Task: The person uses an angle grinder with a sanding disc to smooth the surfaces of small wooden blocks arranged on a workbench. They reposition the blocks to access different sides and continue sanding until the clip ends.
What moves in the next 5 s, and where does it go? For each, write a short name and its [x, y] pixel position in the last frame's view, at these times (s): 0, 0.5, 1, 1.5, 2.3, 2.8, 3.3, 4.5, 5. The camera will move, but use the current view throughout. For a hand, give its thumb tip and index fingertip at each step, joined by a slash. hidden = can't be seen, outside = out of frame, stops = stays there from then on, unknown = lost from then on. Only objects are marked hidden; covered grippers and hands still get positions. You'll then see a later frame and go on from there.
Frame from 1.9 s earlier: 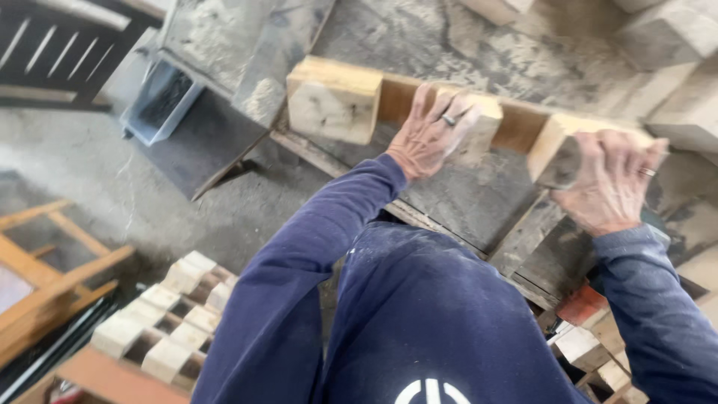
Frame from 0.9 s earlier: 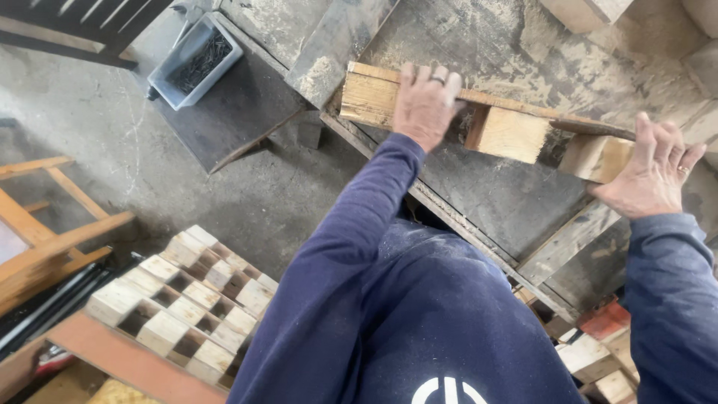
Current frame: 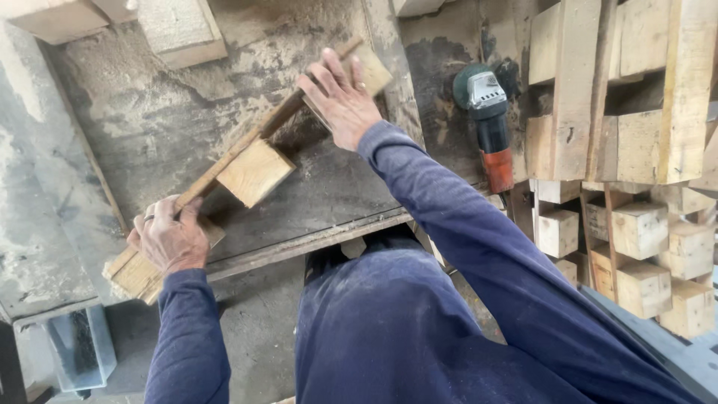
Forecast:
angle grinder with green sanding disc: [490, 126] [490, 126] [490, 126] [480, 125] [418, 145] [318, 216] [341, 176] [307, 178] [286, 176]
left hand: [201, 194]/[184, 201] [205, 196]/[185, 198] [321, 172]/[292, 154] [421, 218]/[414, 199] outside outside outside outside outside
right hand: [348, 118]/[301, 75] [349, 125]/[310, 81] [474, 168]/[512, 132] [473, 162]/[491, 148] [377, 254]/[377, 235] [248, 366]/[257, 321] [294, 321]/[294, 275] [234, 330]/[237, 282] [209, 339]/[211, 278]

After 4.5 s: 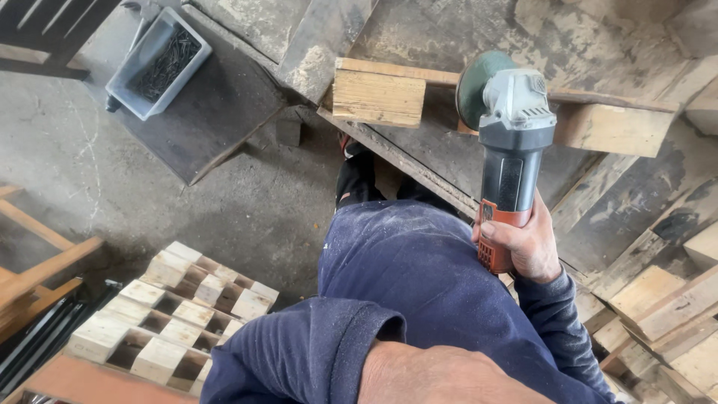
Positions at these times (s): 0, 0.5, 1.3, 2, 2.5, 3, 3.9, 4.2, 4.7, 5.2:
angle grinder with green sanding disc: [512, 164] [494, 147] [492, 109] [464, 74] [394, 134] [405, 137] [393, 131] [389, 129] [444, 140] [474, 146]
left hand: [504, 392]/[528, 380] [530, 321]/[541, 302] [487, 215]/[489, 161] [448, 205]/[445, 144] [422, 137]/[420, 133] [433, 142]/[428, 139] [423, 136]/[422, 134] [416, 132]/[417, 131] [474, 146]/[468, 143] [506, 156]/[499, 152]
right hand: [485, 225]/[491, 191] [467, 212]/[479, 168] [470, 181]/[477, 141] [438, 138]/[455, 110] [406, 199]/[426, 134] [419, 202]/[432, 144] [414, 199]/[430, 133] [408, 198]/[426, 124] [449, 206]/[477, 142] [476, 211]/[506, 151]

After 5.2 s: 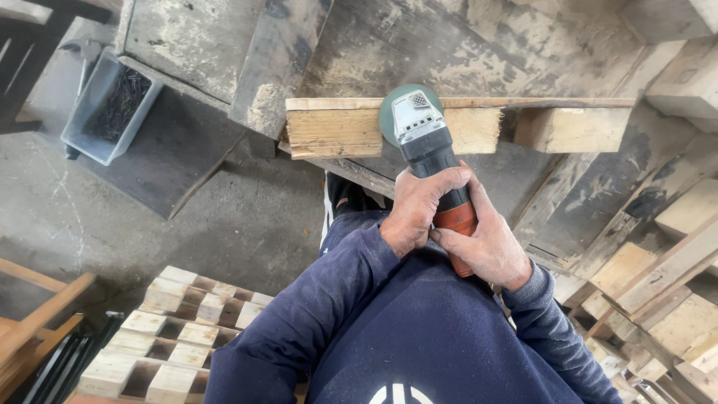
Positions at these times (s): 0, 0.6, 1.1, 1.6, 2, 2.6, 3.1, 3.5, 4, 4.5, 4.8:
angle grinder with green sanding disc: [432, 164] [488, 170] [503, 171] [418, 162] [395, 165] [345, 158] [352, 195] [354, 204] [376, 201] [417, 197] [429, 197]
left hand: [463, 175]/[458, 167] [518, 183]/[511, 175] [532, 189]/[523, 180] [448, 176]/[446, 166] [422, 178]/[418, 169] [373, 164]/[374, 158] [379, 198]/[375, 188] [379, 206]/[376, 195] [404, 206]/[396, 195] [445, 204]/[438, 194] [460, 206]/[452, 194]
right hand: [439, 234]/[467, 164] [483, 237]/[519, 173] [490, 239]/[529, 176] [429, 234]/[453, 162] [401, 235]/[425, 169] [367, 229]/[377, 153] [381, 257]/[382, 178] [387, 263]/[381, 184] [412, 261]/[407, 187] [442, 258]/[444, 189] [445, 260]/[454, 187]

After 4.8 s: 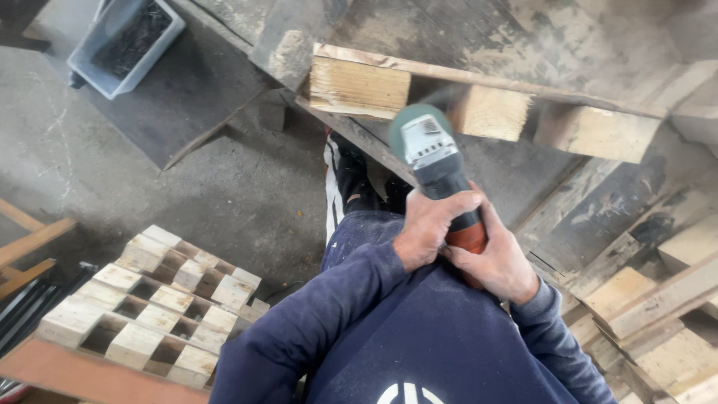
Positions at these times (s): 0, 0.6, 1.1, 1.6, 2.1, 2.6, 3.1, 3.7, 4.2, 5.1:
angle grinder with green sanding disc: [443, 182] [372, 160] [358, 153] [355, 136] [363, 143] [371, 137] [377, 142] [376, 165] [368, 167] [390, 172]
left hand: [475, 195]/[467, 184] [400, 163]/[395, 153] [387, 152]/[382, 142] [386, 144]/[380, 135] [390, 142]/[385, 135] [403, 145]/[397, 138] [406, 146]/[400, 138] [403, 161]/[397, 153] [400, 175]/[394, 164] [421, 180]/[415, 168]
right hand: [447, 249]/[471, 177] [390, 229]/[404, 150] [380, 223]/[391, 141] [376, 213]/[389, 137] [376, 212]/[389, 136] [387, 212]/[402, 138] [389, 213]/[402, 145] [393, 229]/[402, 152] [396, 239]/[400, 159] [411, 240]/[423, 163]

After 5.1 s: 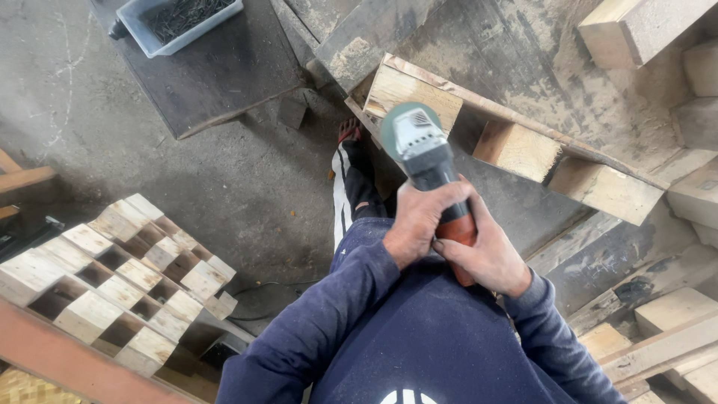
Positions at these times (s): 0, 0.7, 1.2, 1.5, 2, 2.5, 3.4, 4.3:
angle grinder with green sanding disc: [433, 177] [445, 174] [473, 177] [434, 155] [416, 134] [477, 159] [550, 196] [499, 171]
left hand: [465, 189]/[457, 178] [475, 185]/[468, 175] [503, 191]/[494, 180] [465, 165]/[460, 158] [447, 146]/[443, 143] [508, 177]/[501, 167] [580, 216]/[568, 205] [528, 187]/[519, 179]
right hand: [440, 245]/[462, 177] [451, 243]/[476, 175] [468, 244]/[497, 181] [442, 227]/[464, 158] [424, 209]/[447, 140] [470, 228]/[501, 171] [531, 256]/[569, 206] [498, 241]/[524, 181]

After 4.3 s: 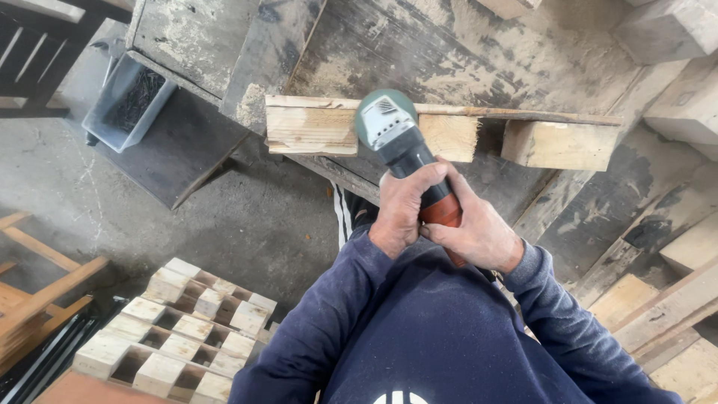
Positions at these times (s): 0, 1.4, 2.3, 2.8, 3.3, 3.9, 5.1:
angle grinder with green sanding disc: [411, 163] [419, 188] [371, 189] [363, 188] [336, 193] [329, 178] [304, 161]
left hand: [440, 170]/[435, 162] [449, 206]/[444, 195] [392, 209]/[391, 200] [385, 211]/[385, 202] [362, 197]/[363, 189] [352, 186]/[353, 177] [328, 174]/[330, 168]
right hand: [432, 232]/[444, 161] [421, 262]/[451, 191] [357, 260]/[395, 210] [348, 258]/[390, 208] [327, 254]/[365, 193] [323, 243]/[360, 184] [310, 234]/[342, 156]

